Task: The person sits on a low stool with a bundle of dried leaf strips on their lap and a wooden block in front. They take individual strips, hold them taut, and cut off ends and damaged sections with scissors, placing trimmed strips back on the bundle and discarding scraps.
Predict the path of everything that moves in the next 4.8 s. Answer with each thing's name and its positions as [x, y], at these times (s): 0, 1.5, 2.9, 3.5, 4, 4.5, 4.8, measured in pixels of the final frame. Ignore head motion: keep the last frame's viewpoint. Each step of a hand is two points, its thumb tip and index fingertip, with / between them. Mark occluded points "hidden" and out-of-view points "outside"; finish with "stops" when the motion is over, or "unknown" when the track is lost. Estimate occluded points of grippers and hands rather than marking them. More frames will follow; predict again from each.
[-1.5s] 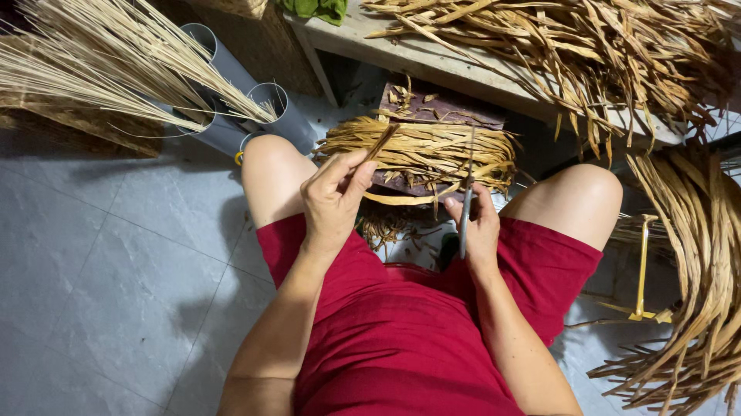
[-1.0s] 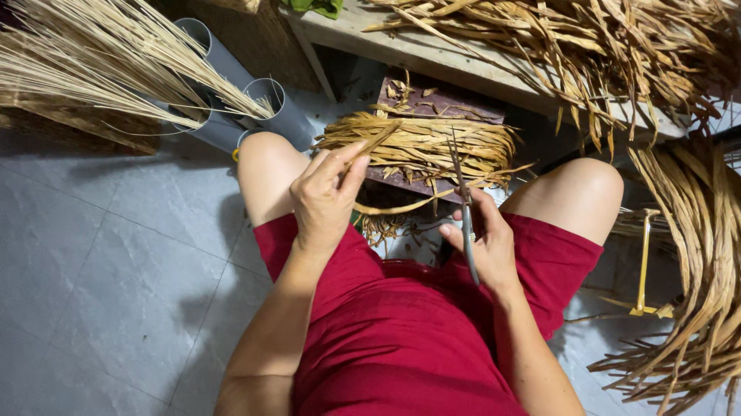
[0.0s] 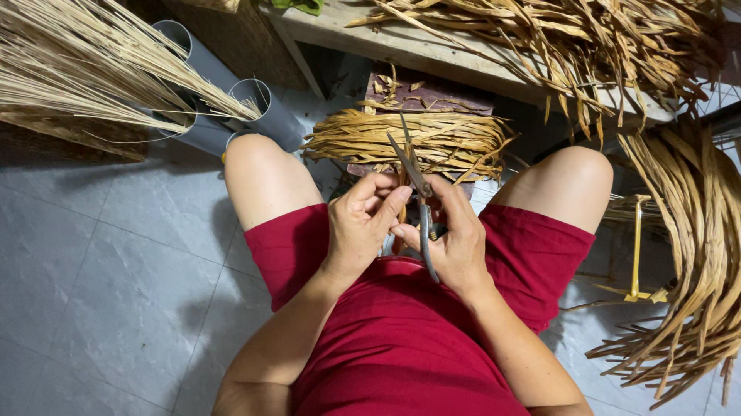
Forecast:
metal scissors: [420, 193] [438, 208] [416, 203] [433, 200] [451, 190] stops
dried leaf strip: [401, 211] [287, 205] [331, 288] [303, 234] hidden hidden hidden
left hand: [406, 192]/[402, 189] [186, 153]/[215, 154] [361, 198]/[365, 194] [308, 121]/[301, 115] unknown
right hand: [394, 230]/[427, 178] [420, 213]/[423, 209] [405, 221]/[403, 208] [420, 199]/[417, 203] [435, 190]/[431, 192] [442, 188]/[437, 190] [435, 187]/[433, 189]

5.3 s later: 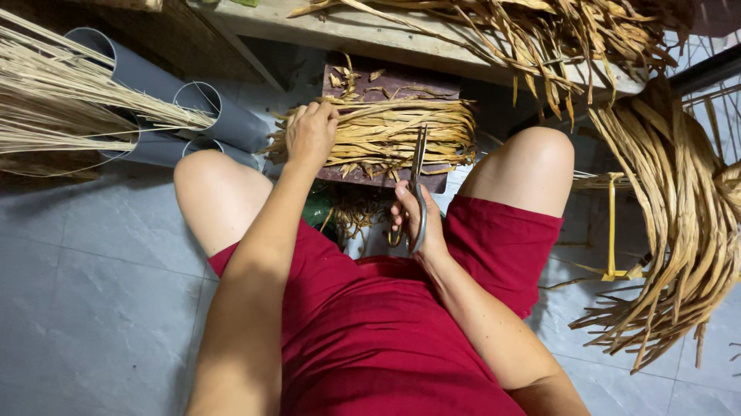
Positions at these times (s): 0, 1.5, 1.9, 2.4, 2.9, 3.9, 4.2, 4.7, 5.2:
metal scissors: [416, 186] [412, 193] [385, 221] [380, 227] [380, 230] [355, 272] [327, 296] [392, 218] [388, 211]
dried leaf strip: hidden [362, 213] [352, 233] [367, 235] [361, 239] [312, 318] [338, 308] [293, 288] [286, 312]
left hand: [338, 118]/[334, 114] [320, 179]/[320, 177] [346, 207]/[329, 183] [358, 223]/[339, 205] [360, 228]/[340, 200] [259, 188]/[273, 190] [337, 190]/[360, 179] [319, 204]/[335, 195] [305, 227]/[317, 220]
right hand: [399, 188]/[398, 189] [395, 203]/[403, 188] [369, 259]/[391, 205] [357, 266]/[382, 211] [360, 265]/[380, 216] [368, 269]/[362, 247] [340, 296]/[324, 273] [374, 245]/[382, 207] [373, 232]/[376, 215]

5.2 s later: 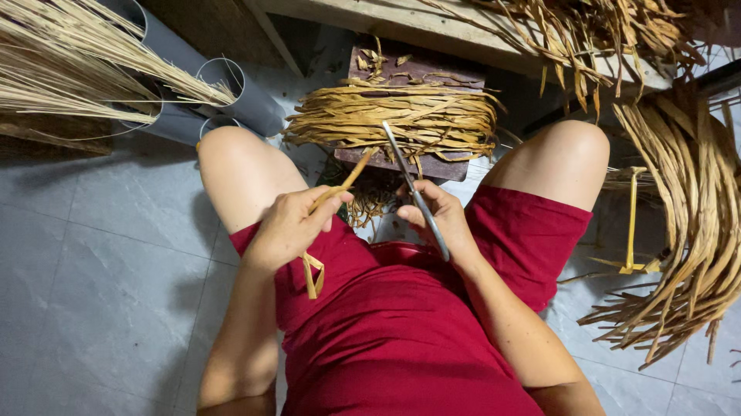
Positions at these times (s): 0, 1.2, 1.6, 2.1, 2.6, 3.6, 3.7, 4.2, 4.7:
metal scissors: [415, 191] [470, 166] [453, 165] [440, 161] [463, 144] [420, 188] [418, 192] [428, 229] [372, 224]
dried leaf strip: hidden hidden hidden [377, 82] [415, 154] [380, 211] [377, 205] [352, 235] [343, 256]
left hand: [336, 199]/[346, 195] outside [340, 86]/[345, 80] [357, 91]/[350, 86] [391, 156]/[386, 156] [309, 141]/[326, 123] [305, 147]/[319, 129] [296, 182]/[304, 175] [335, 216]/[328, 194]
right hand: [399, 211]/[401, 195] [460, 162]/[449, 163] [442, 164]/[436, 165] [424, 163]/[425, 158] [440, 144]/[447, 128] [401, 203]/[406, 191] [401, 207]/[406, 199] [403, 243]/[417, 199] [355, 268]/[376, 209]

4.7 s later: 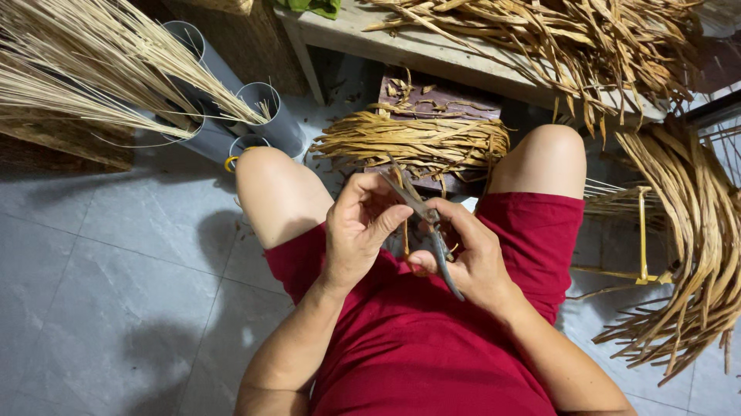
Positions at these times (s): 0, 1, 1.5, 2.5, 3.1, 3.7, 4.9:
metal scissors: [427, 220] [425, 219] [409, 227] [381, 284] [445, 206] [444, 206] [481, 192]
dried leaf strip: [406, 245] [400, 233] [394, 231] [388, 296] [367, 311] [351, 302] hidden
left hand: [401, 207]/[394, 188] [391, 205]/[392, 194] [370, 203]/[374, 195] [388, 178]/[401, 164] [378, 202]/[390, 195] [375, 197]/[374, 195] outside
right hand: [412, 260]/[430, 206] [404, 254]/[429, 205] [397, 260]/[406, 218] [398, 282]/[383, 256] [428, 234]/[430, 204] [436, 221]/[432, 221] [471, 191]/[463, 193]

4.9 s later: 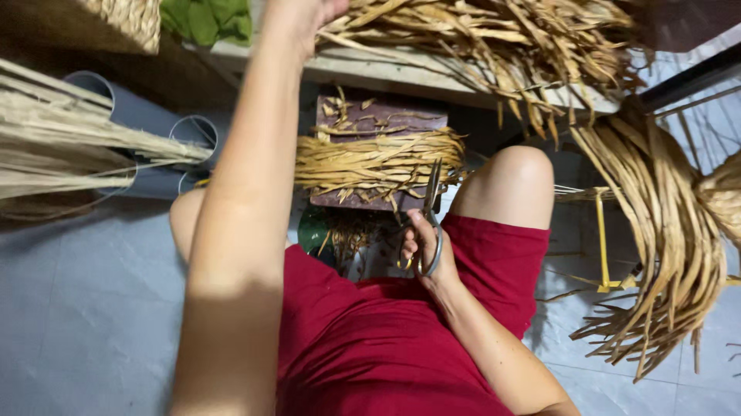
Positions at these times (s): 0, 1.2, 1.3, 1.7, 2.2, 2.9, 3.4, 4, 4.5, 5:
metal scissors: [428, 214] [418, 216] [418, 216] [430, 209] [440, 206] [434, 216] [416, 228] [398, 241] [412, 218] [379, 251]
dried leaf strip: hidden hidden hidden [382, 206] [391, 242] [398, 257] [367, 268] [352, 275] [342, 279] [341, 302]
left hand: outside [337, 156]/[334, 150] [336, 154]/[333, 150] [371, 201]/[368, 194] [376, 228]/[378, 240] [376, 240]/[384, 272] [289, 219]/[304, 202] [281, 237]/[291, 225] [294, 237]/[300, 233] [321, 228]/[338, 223]
right hand: [416, 215]/[410, 216] [405, 218]/[402, 216] [405, 219]/[402, 216] [416, 213]/[412, 203] [420, 220]/[425, 202] [402, 241]/[409, 217] [392, 256]/[397, 235] [386, 259]/[390, 238] [391, 235]/[394, 216] [365, 273]/[365, 255]

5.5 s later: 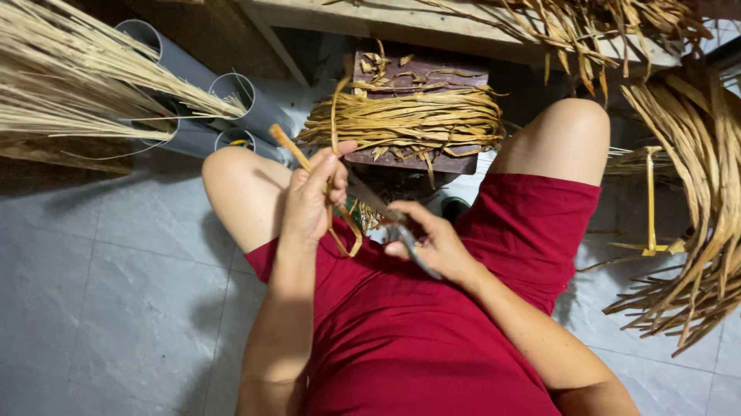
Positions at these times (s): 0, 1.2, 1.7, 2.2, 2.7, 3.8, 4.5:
metal scissors: [390, 217] [445, 190] [451, 182] [458, 176] [450, 178] [471, 164] [439, 177]
dried leaf strip: [351, 252] [321, 281] outside hidden hidden hidden hidden
dried leaf strip: hidden hidden hidden hidden hidden [395, 105] [378, 190]
left hand: [331, 158]/[350, 147] [287, 176]/[289, 161] outside unknown
right hand: [390, 250]/[390, 208] [438, 190]/[426, 195] [444, 181]/[432, 184] [451, 177]/[437, 180] [443, 179]/[431, 181] [457, 170]/[451, 163] [419, 202]/[421, 183]

